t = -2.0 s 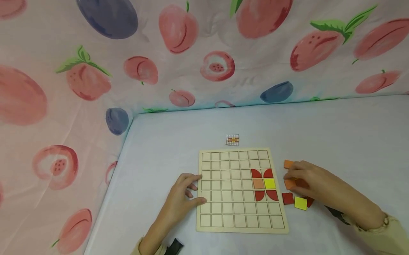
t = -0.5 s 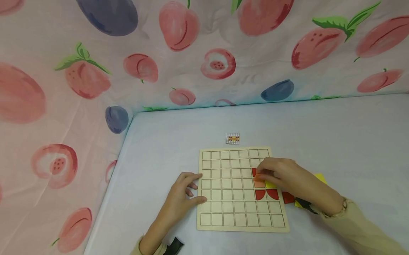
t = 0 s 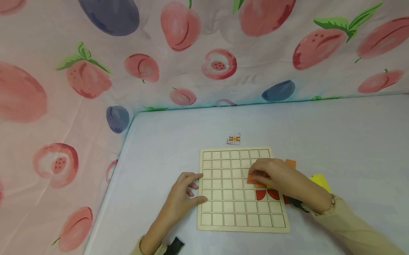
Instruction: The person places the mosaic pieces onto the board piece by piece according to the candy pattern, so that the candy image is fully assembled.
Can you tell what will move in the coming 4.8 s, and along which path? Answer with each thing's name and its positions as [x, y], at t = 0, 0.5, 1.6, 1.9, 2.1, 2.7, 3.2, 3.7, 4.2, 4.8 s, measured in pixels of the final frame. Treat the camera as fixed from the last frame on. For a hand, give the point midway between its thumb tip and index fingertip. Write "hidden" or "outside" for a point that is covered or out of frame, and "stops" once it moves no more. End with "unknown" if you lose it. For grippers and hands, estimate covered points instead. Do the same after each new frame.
yellow square tile: hidden [294, 174] [294, 174] [294, 174] [294, 174] [294, 174] [294, 175] [295, 175] [286, 173] [262, 172]
right hand: [251, 179] [247, 182] [259, 180] [270, 179] [276, 179] [289, 180] [290, 179] [290, 180] [283, 177] [260, 174]

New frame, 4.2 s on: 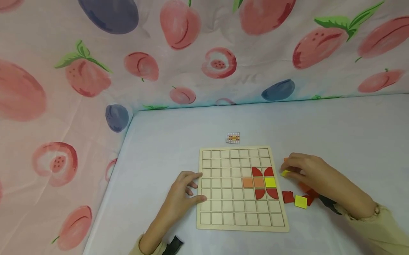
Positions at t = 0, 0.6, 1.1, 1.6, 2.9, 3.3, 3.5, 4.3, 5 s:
yellow square tile: [286, 173] [262, 171] [249, 171] stops
right hand: [283, 176] [260, 174] [248, 172] [244, 169] [253, 171] [266, 176] [273, 180] [292, 200] [296, 202]

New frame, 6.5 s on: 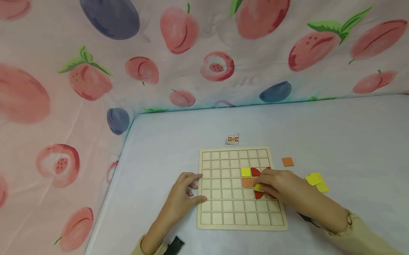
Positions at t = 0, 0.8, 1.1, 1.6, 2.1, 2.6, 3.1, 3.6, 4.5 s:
yellow square tile: [258, 188] [248, 193] stops
right hand: [257, 190] [247, 194] [247, 194] [247, 192] [246, 192] [258, 188] [273, 181] [282, 175] [285, 166]

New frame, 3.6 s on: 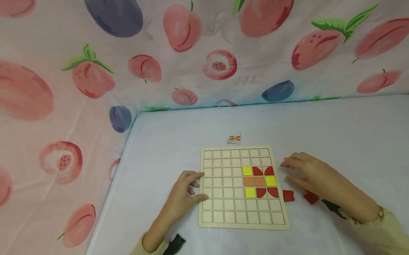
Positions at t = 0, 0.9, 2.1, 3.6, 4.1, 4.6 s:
orange square tile: [289, 162] [290, 161] [270, 166] [237, 180] stops
right hand: [284, 175] [287, 165] [269, 169] [235, 181] stops

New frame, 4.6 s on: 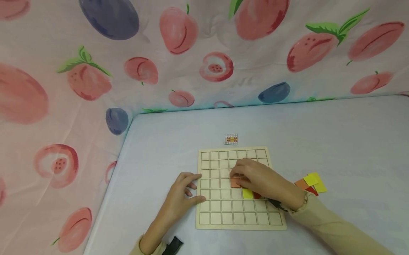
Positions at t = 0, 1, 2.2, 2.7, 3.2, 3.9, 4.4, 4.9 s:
yellow square tile: [311, 179] [311, 179] [311, 179] [311, 179] [309, 178] [290, 174] [271, 173] [256, 172]
right hand: [234, 181] [258, 181] [291, 184] [305, 184] [304, 182] [288, 178] [269, 175] [254, 173]

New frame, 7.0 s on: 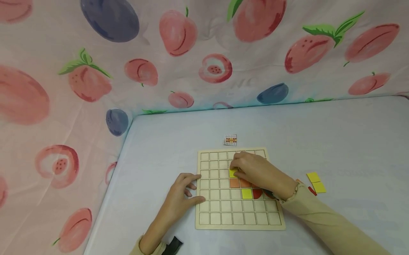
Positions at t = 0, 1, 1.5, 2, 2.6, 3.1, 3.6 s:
yellow square tile: [313, 177] [313, 177] [313, 177] [313, 177] [313, 177] [315, 178] [299, 174]
right hand: [234, 173] [260, 171] [279, 174] [295, 179] [308, 183] [310, 183] [298, 178]

